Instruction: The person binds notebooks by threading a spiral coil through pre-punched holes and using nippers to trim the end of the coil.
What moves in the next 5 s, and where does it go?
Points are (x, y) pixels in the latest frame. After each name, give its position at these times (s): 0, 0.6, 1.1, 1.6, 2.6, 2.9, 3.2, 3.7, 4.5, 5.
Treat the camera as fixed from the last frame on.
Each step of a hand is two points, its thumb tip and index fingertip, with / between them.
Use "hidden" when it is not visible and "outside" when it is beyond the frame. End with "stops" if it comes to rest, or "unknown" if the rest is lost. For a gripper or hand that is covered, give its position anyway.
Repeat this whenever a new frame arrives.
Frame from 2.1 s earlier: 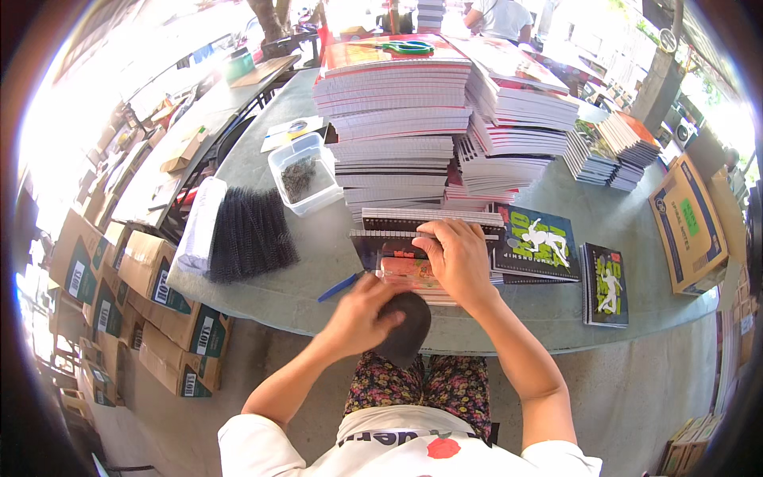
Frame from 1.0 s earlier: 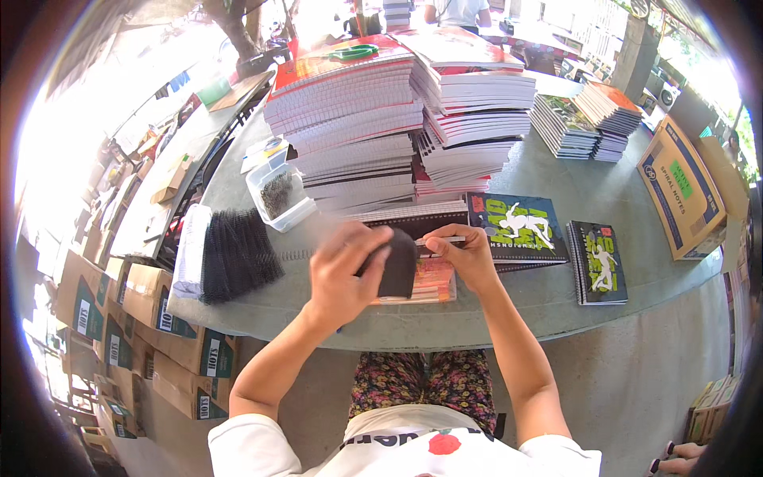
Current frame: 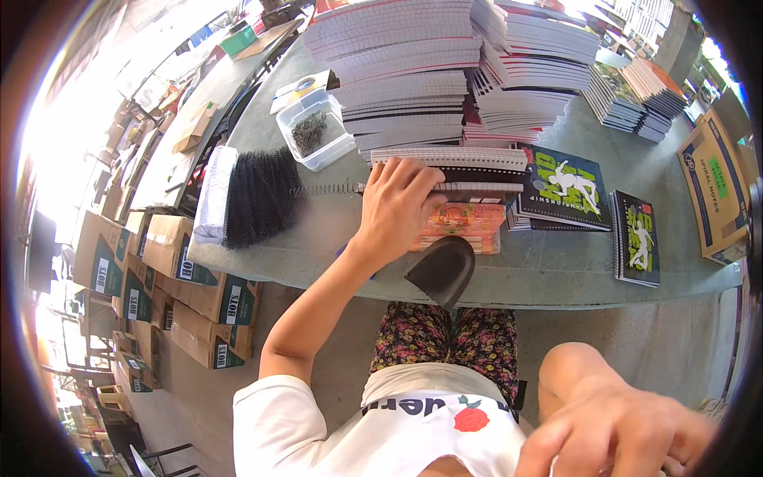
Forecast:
black rubber pad: (442, 271) (442, 271) (454, 269) (443, 283) (444, 186) (476, 196) (487, 242) (477, 296) stops
black notebook with green cover art: (459, 196) (452, 198) (430, 194) (428, 191) (483, 196) (501, 191) (439, 189) (451, 197) (427, 195) (419, 190)
black spiral coil: (355, 188) (372, 185) (379, 180) (379, 180) (414, 182) (432, 169) (440, 179) (441, 188) (442, 183) (431, 180)
left hand: (439, 200)/(438, 179) (432, 198)/(438, 187) (451, 273)/(444, 252) (437, 281)/(436, 241) (435, 191)/(440, 179) (444, 179)/(454, 160) (469, 206)/(483, 192) (479, 237)/(483, 222) (498, 194)/(500, 184) (499, 210)/(497, 199)
right hand: outside (477, 209)/(465, 184) (461, 186)/(456, 180) (452, 185)/(458, 173) (487, 189)/(483, 186) (507, 180)/(484, 178) (512, 174)/(476, 183) (490, 198)/(485, 184) (497, 202)/(497, 195) (510, 197)/(508, 188)

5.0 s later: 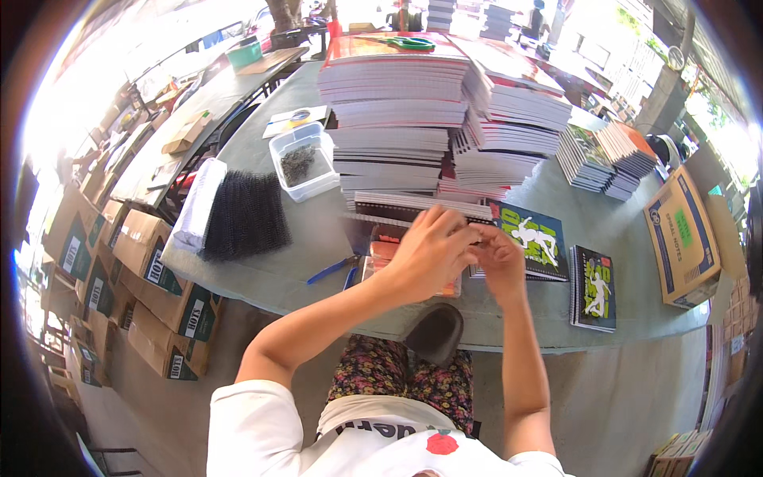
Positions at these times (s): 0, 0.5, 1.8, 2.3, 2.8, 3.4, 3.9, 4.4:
blue-handled nippers: (342, 268) (316, 265) (309, 205) (282, 171) (298, 223) (330, 266) stops
black notebook with green cover art: (387, 233) (384, 235) (396, 235) (530, 203) (593, 297) (592, 284) stops
black spiral coil: (399, 224) (401, 216) (402, 221) (542, 264) (613, 289) stops
left hand: (458, 256)/(456, 246) (321, 279)/(321, 260) (334, 206)/(332, 204) (286, 172)/(282, 167) (301, 227)/(296, 217) (327, 237)/(318, 223) (293, 222)/(284, 231) (234, 203)/(231, 208)
right hand: (469, 246)/(468, 237) (347, 213)/(344, 202) (346, 234)/(343, 226) (567, 233)/(566, 218) (606, 297)/(612, 291) (574, 252)/(582, 241) (479, 203)/(479, 205) (369, 219)/(368, 192)

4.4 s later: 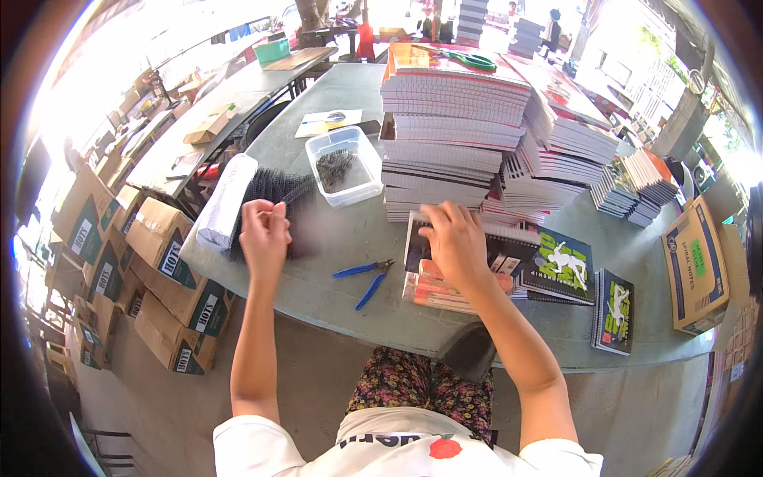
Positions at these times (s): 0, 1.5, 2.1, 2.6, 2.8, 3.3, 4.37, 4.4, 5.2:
black rubber pad: (467, 351) (467, 351) (472, 359) (412, 280) (411, 279) (428, 271) (465, 262) (467, 256) (492, 238)
black notebook with green cover art: (477, 248) (476, 257) (484, 257) (443, 254) (443, 247) (449, 247) (484, 253) (484, 253) (467, 255)
black spiral coil: (292, 194) (384, 239) (385, 240) (399, 239) (389, 235) (404, 231) (428, 233) (431, 233) (432, 238)
left hand: (278, 205)/(273, 209) (396, 246)/(391, 241) (465, 343)/(469, 318) (385, 274)/(390, 261) (396, 260)/(404, 243) (405, 257)/(413, 238) (448, 251)/(461, 234) (446, 239)/(457, 220) (486, 248)/(491, 234)
right hand: (423, 236)/(425, 208) (421, 245)/(423, 233) (412, 238)/(417, 227) (447, 248)/(454, 243) (449, 245)/(455, 242) (453, 251)/(452, 239) (493, 247)/(485, 246) (493, 247)/(486, 245) (512, 241)/(496, 250)

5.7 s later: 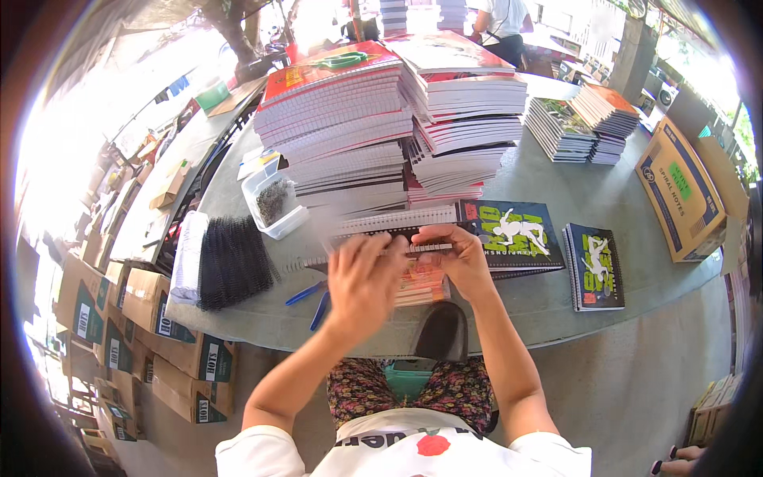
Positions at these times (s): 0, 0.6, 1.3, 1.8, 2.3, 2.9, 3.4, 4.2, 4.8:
blue-handled nippers: (312, 299) (312, 299) (312, 299) (306, 297) (285, 281) (287, 273) (248, 210) (307, 274) (278, 301)
black notebook with green cover art: (399, 256) (406, 255) (360, 248) (369, 255) (356, 261) (368, 260) (382, 241) (600, 267) (596, 267)
black notebook with green cover art: (399, 228) (399, 228) (399, 228) (399, 228) (399, 228) (399, 228) (399, 228) (399, 228) (382, 247)
black spiral coil: (364, 254) (369, 250) (365, 234) (373, 231) (367, 235) (380, 238) (389, 224) (571, 263) (575, 268)
left hand: (404, 276)/(401, 254) (395, 256)/(389, 243) (435, 255)/(439, 243) (309, 309)/(305, 289) (310, 278)/(322, 274) (324, 278)/(324, 281) (278, 210)/(279, 210) (307, 274)/(298, 262) (326, 257)/(322, 240)
right hand: (419, 252)/(415, 237) (422, 257)/(422, 244) (438, 247)/(436, 238) (314, 251)/(313, 237) (324, 247)/(308, 240) (325, 245)/(329, 236) (323, 281)/(319, 269) (569, 258)/(574, 249) (444, 204)/(439, 211)

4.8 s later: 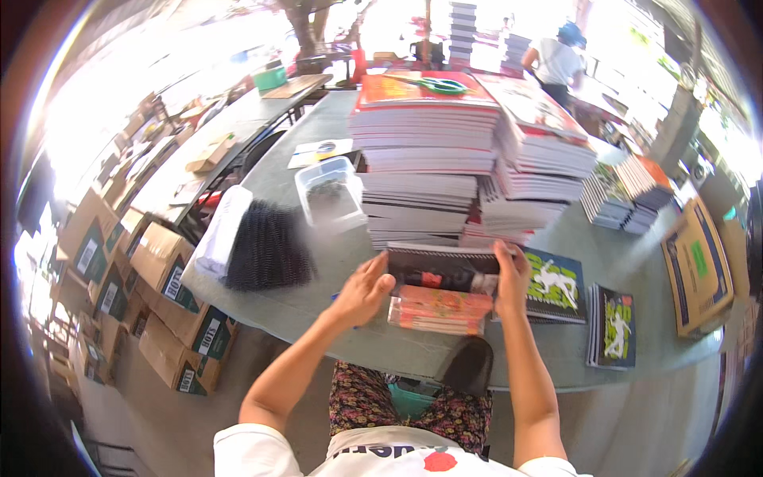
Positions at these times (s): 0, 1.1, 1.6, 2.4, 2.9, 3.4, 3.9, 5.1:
black rubber pad: (466, 365) (466, 365) (466, 365) (466, 365) (466, 365) (456, 381) (380, 283) (408, 254)
black notebook with green cover art: (442, 272) (453, 276) (433, 280) (430, 281) (454, 276) (435, 281) (416, 272) (447, 272)
black spiral coil: hidden (254, 230) (354, 273) (332, 272) (341, 256) (328, 263) (339, 255) (380, 252)
left hand: (377, 269)/(373, 252) (240, 236)/(241, 236) (368, 288)/(370, 261) (365, 264)/(365, 255) (367, 274)/(365, 267) (450, 361)/(454, 336) (348, 277)/(342, 256) (401, 264)/(407, 244)
right hand: (497, 244)/(489, 248) (395, 254)/(403, 233) (386, 270)/(392, 259) (381, 270)/(388, 261) (378, 263)/(385, 253) (408, 264)/(412, 248) (431, 271)/(436, 262) (472, 272)/(469, 266)

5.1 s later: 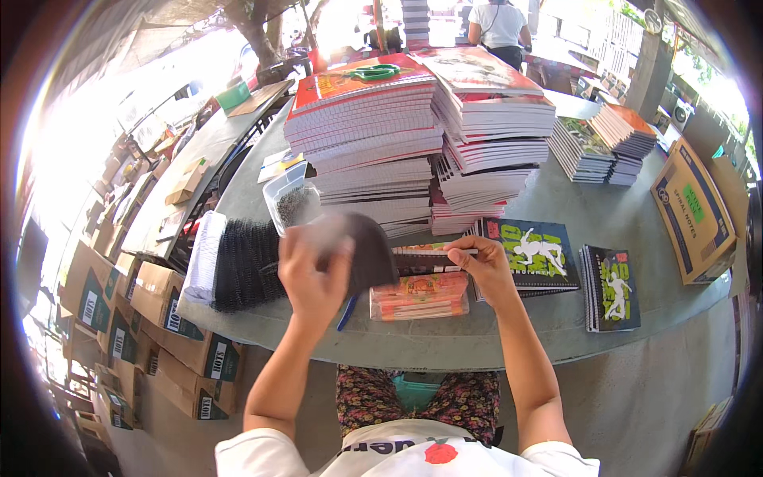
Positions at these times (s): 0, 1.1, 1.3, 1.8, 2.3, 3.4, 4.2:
black rubber pad: (367, 252) (443, 274) (454, 267) (450, 352) stops
black notebook with green cover art: (420, 261) (417, 259) (417, 261) (408, 273) (408, 272) (419, 265) (420, 270)
black spiral coil: (346, 252) (385, 245) (383, 249) (371, 262) (377, 260) (379, 253) (383, 260)
left hand: (367, 262)/(368, 240) (412, 247)/(419, 227) (435, 263)/(436, 246) (423, 268)/(427, 253) (423, 265)/(428, 246) (413, 265)/(412, 245) (431, 268)/(428, 249)
right hand: (445, 257)/(442, 251) (463, 239)/(436, 248) (469, 237)/(439, 251) (434, 274)/(433, 252) (438, 273)/(436, 253) (438, 262)/(435, 251) (442, 262)/(441, 252)

